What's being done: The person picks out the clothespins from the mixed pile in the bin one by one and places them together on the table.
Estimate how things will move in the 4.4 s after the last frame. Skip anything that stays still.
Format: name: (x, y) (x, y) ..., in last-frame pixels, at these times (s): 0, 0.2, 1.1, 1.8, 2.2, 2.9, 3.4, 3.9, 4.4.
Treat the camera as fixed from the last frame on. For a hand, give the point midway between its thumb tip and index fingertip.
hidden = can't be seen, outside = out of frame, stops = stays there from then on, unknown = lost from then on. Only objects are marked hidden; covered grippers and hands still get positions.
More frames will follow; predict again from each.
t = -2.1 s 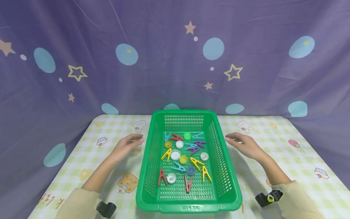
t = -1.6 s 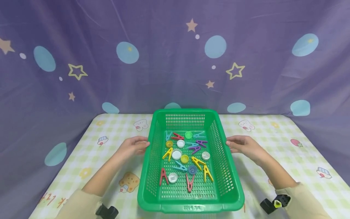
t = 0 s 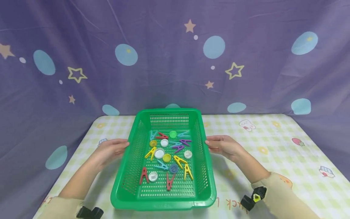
right hand: (201, 141) (201, 141) (200, 141) (206, 138) (206, 133) (195, 124) (182, 120) (167, 126) (162, 135)

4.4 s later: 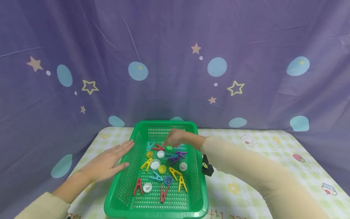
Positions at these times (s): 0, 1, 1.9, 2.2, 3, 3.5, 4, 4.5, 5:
light blue clothespin: (172, 156) hidden (173, 157) (172, 151) (169, 139) (180, 136) (194, 138) (208, 138) (212, 146)
right hand: (159, 146) (165, 160) (165, 157) (163, 151) (164, 142) (175, 137) (189, 136) (204, 135) (207, 142)

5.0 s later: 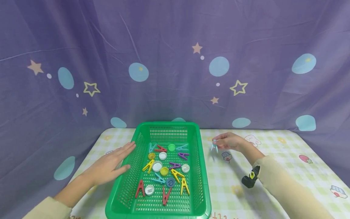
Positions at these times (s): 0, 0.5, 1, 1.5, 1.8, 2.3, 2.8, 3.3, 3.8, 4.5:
right hand: (209, 143) (209, 146) (208, 146) (208, 146) (208, 146) (207, 146) (207, 146) (208, 145) (209, 143) (205, 132)

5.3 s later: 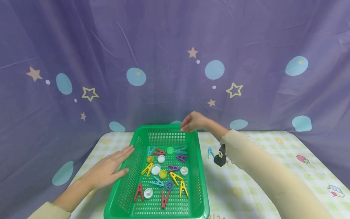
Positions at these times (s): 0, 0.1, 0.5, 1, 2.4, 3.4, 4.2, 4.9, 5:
purple clothespin: (182, 159) (182, 159) (182, 159) (182, 159) (179, 160) (173, 160) (182, 159) (205, 152) (206, 153)
right hand: (177, 130) (174, 131) (169, 142) (170, 153) (170, 163) (164, 161) (175, 159) (198, 152) (199, 152)

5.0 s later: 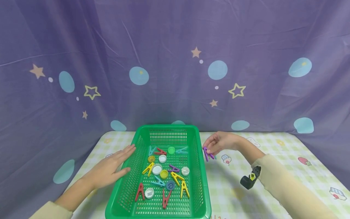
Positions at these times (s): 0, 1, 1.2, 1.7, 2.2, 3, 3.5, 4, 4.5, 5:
purple clothespin: (208, 153) (220, 155) stops
right hand: (201, 152) (214, 154) (214, 153) stops

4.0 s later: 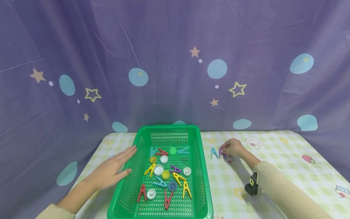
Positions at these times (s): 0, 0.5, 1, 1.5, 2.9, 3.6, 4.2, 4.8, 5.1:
right hand: (217, 151) (218, 152) (218, 152) (220, 147) (173, 139) (157, 149) (157, 154) stops

